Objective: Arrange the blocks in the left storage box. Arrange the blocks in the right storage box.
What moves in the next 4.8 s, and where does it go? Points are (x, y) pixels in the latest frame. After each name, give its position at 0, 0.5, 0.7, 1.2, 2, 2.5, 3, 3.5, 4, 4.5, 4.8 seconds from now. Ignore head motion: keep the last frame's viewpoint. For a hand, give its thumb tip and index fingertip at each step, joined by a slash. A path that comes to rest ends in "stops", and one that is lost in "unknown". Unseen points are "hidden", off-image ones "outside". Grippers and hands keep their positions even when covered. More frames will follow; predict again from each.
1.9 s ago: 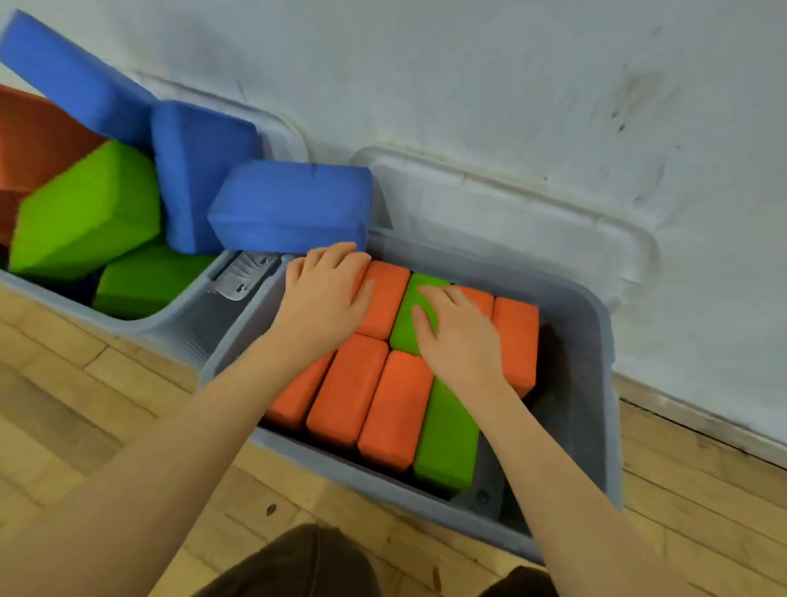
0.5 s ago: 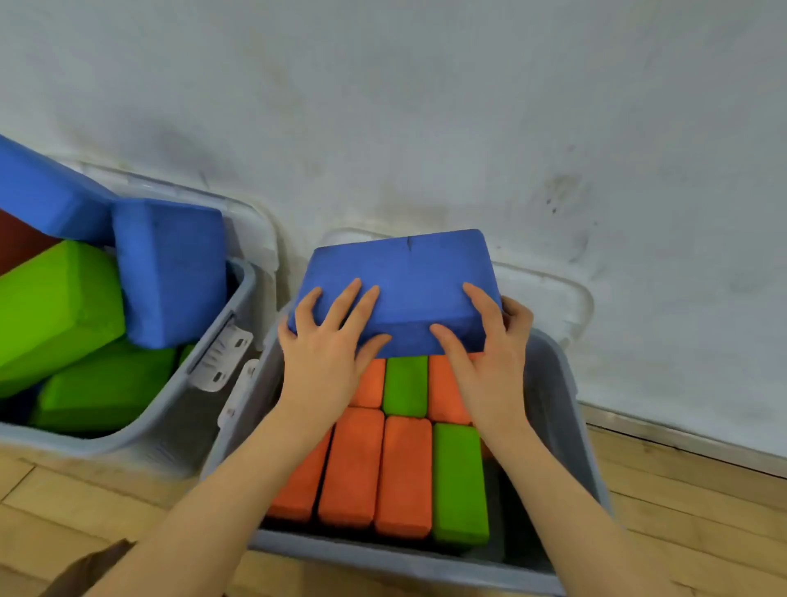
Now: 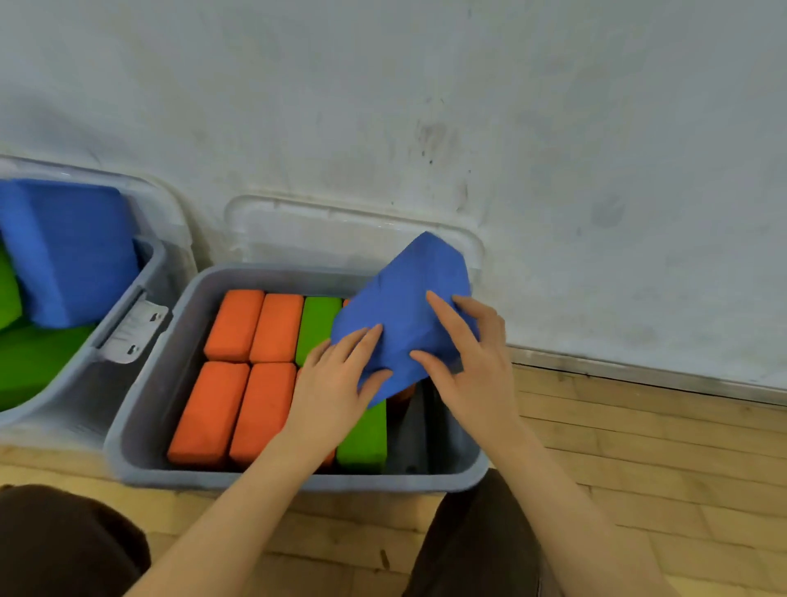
blue foam block: (403, 310) (364, 328) (406, 325) (428, 379) (418, 416) (414, 432) (408, 413) stops
left hand: (388, 370)/(377, 334) (361, 347)/(361, 283) (395, 342)/(394, 279) (417, 383)/(407, 330) (391, 428)/(394, 410) (384, 380)/(371, 352) (376, 387)/(374, 360) (359, 375)/(360, 351) (165, 321)/(177, 301) outside outside
right hand: (418, 346)/(432, 293) (378, 348)/(383, 291) (416, 342)/(424, 285) (432, 382)/(440, 332) (427, 436)/(425, 410) (395, 368)/(396, 348) (396, 369)/(400, 341) (391, 363)/(394, 341) (230, 326)/(240, 309) outside outside

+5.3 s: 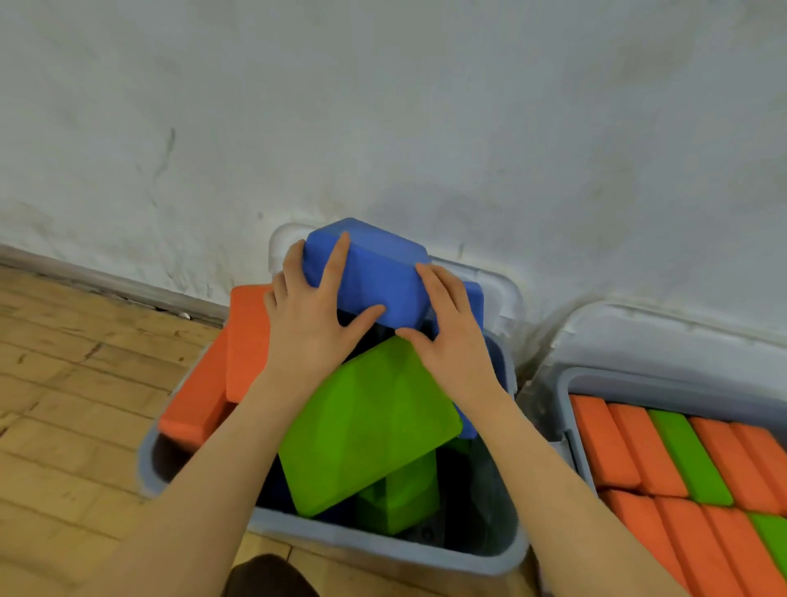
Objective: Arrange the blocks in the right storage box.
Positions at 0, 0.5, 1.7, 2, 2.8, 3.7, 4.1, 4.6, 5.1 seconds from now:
blue foam block: (366, 273) (520, 300) (573, 395) (572, 390) (541, 427) stops
blue foam block: (469, 314) (469, 314) (469, 314) (469, 314) (444, 349) (478, 295) (585, 336) (585, 405) (556, 383)
green foam block: (366, 425) (366, 425) (366, 425) (366, 425) (363, 415) (394, 335) (527, 286) (589, 319) (613, 317)
left hand: (382, 304)/(343, 235) (515, 375)/(487, 315) (555, 483)/(527, 412) (505, 456)/(514, 403) (450, 428)/(433, 375) (468, 353)/(452, 303) (611, 344)/(633, 292) (610, 397)/(644, 323) (620, 367)/(614, 303)
right hand: (403, 326)/(419, 265) (547, 378)/(561, 318) (592, 456)/(582, 417) (568, 437)/(568, 416) (453, 335)/(467, 286) (520, 320)/(523, 287) (650, 380)/(664, 353) (706, 431)/(752, 370) (672, 399)/(708, 362)

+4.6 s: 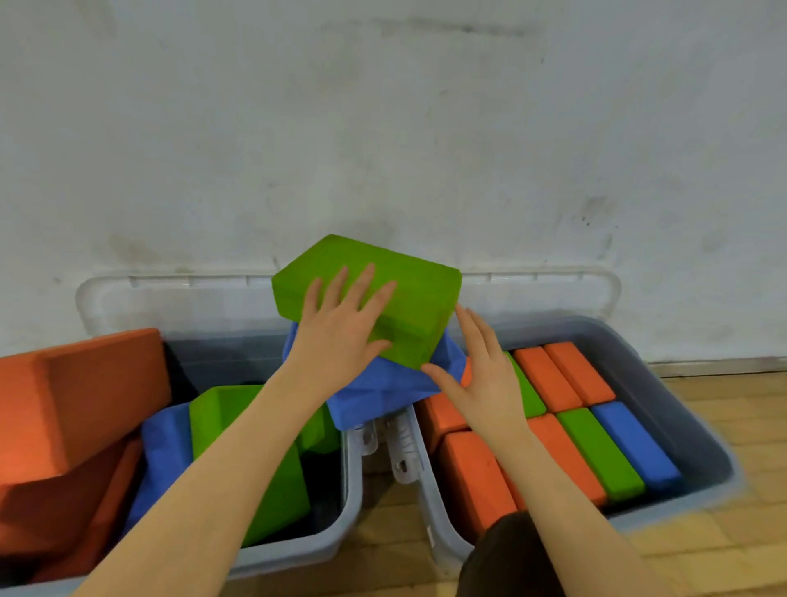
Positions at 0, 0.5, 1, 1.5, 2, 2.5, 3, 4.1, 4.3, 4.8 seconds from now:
blue foam block: (381, 369) (363, 356) stops
green foam block: (369, 295) (390, 288) (400, 289) (383, 304) stops
orange foam block: (76, 404) (76, 404) (76, 404) (96, 386) (93, 388) (126, 382) (145, 379) (269, 135) (341, 154) (387, 203)
green foam block: (252, 462) (252, 462) (252, 462) (252, 462) (252, 462) (237, 468) (231, 467) (249, 171) (341, 206) (370, 270)
left hand: (379, 356)/(383, 287) (379, 329)/(362, 277) (320, 327)/(313, 288) (84, 416)/(40, 370) (74, 433)/(23, 386) (101, 431)/(70, 385) (121, 420)/(106, 376) (257, 170)/(252, 129) (351, 189)/(356, 157) (392, 247)/(346, 177)
right hand: (426, 360)/(457, 301) (414, 342)/(432, 304) (375, 333)/(390, 299) (134, 378)/(141, 339) (48, 387)/(47, 353) (192, 429)/(210, 382) (199, 429)/(217, 375) (319, 212)/(358, 179) (391, 239)/(435, 216) (425, 247)/(476, 183)

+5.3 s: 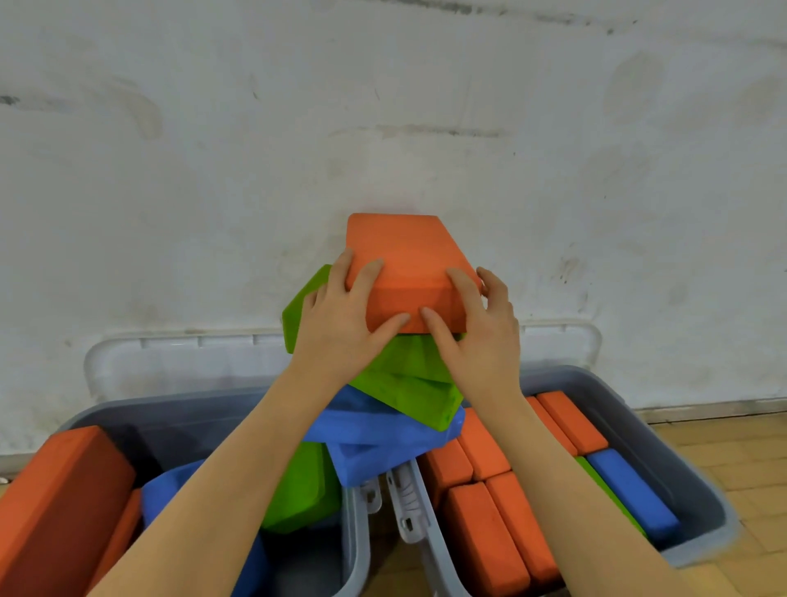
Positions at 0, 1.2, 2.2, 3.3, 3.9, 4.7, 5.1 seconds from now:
orange foam block: (406, 271) hidden hidden (397, 310) stops
orange foam block: (61, 511) (57, 508) (109, 471) (136, 500) (211, 522) (223, 520) (168, 533)
blue foam block: (178, 505) (178, 505) (153, 525) (165, 508) (260, 504) (275, 495) (268, 497)
left hand: (409, 311)/(376, 261) (77, 542)/(20, 520) (70, 513)/(68, 488) (94, 512)/(111, 474) (167, 567)/(205, 515) (196, 565)/(215, 517) (110, 534)/(141, 500)
right hand: (427, 306)/(447, 267) (150, 500)/(155, 456) (139, 522)/(156, 480) (132, 529)/(171, 479) (225, 516)/(264, 490) (234, 517)/(257, 497) (144, 493)/(164, 470)

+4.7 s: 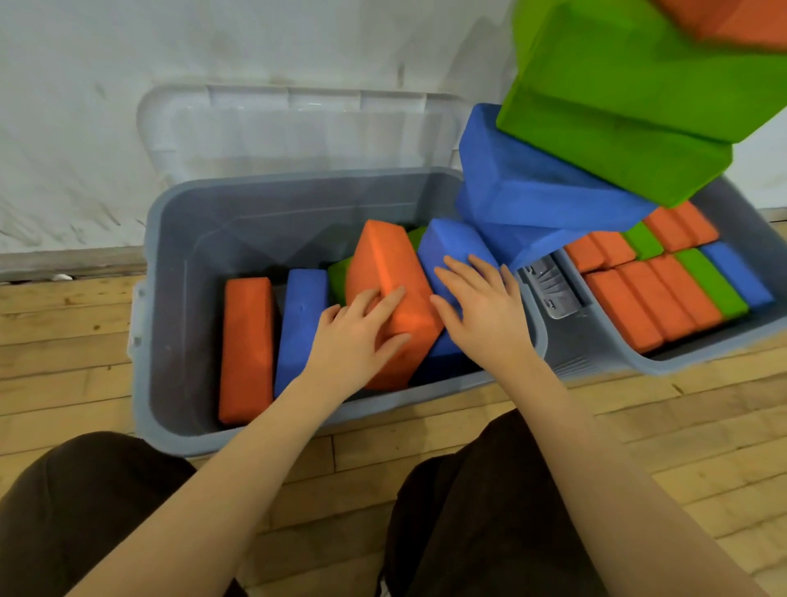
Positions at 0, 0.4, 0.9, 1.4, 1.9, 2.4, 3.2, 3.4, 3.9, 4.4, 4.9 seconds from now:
orange foam block: (391, 302) (321, 314) (290, 316) (353, 297) (304, 308) stops
orange foam block: (247, 348) (247, 348) (237, 350) (240, 342) (240, 342) (247, 352) (237, 344) (238, 336) (241, 340) (219, 266) (222, 266)
blue foam block: (300, 326) (300, 326) (300, 326) (300, 326) (300, 326) (296, 344) (287, 334) (287, 312) (286, 311) (264, 253) (268, 251)
left hand: (408, 337)/(395, 298) (309, 312)/(306, 284) (265, 311)/(258, 287) (365, 343)/(368, 309) (292, 316)/(289, 287) (267, 298)/(254, 271) (268, 318)/(252, 262) (261, 325)/(252, 287) (278, 361)/(248, 281) (246, 306)/(224, 235) (258, 307)/(230, 242)
right hand: (437, 295)/(440, 278) (351, 270)/(350, 248) (295, 310)/(294, 283) (376, 288)/(386, 280) (307, 265)/(304, 233) (285, 292)/(288, 260) (292, 308)/(284, 258) (298, 317)/(289, 275) (295, 346)/(281, 277) (276, 293)/(264, 232) (289, 315)/(280, 266)

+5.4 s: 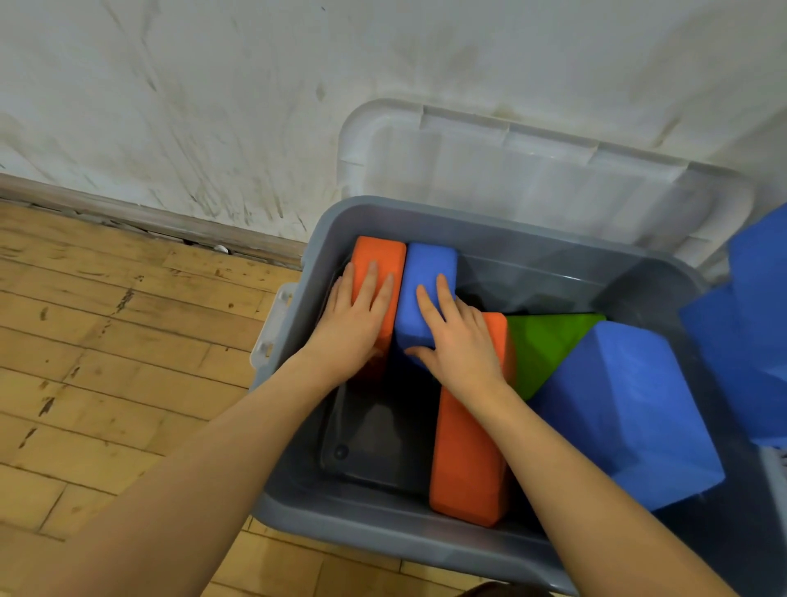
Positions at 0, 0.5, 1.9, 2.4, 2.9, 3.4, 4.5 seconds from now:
orange foam block: (471, 425) (471, 425) (550, 435) (733, 573) (131, 576) (208, 496) (328, 430)
blue foam block: (630, 412) (630, 412) (592, 407) (651, 378) (474, 357) (443, 369) (427, 405)
orange foam block: (374, 302) (371, 298) (379, 284) stops
blue foam block: (425, 302) (425, 301) (429, 285) stops
left hand: (381, 336)/(387, 264) (374, 340)/(392, 274) (547, 375)/(568, 294) (595, 420)/(610, 288) (324, 384)/(336, 238) (328, 438)/(330, 328) (350, 418)/(350, 383)
right hand: (415, 367)/(426, 299) (416, 358)/(428, 300) (561, 430)/(597, 346) (602, 404)/(657, 307) (400, 365)/(463, 253) (358, 448)/(434, 279) (385, 476)/(420, 394)

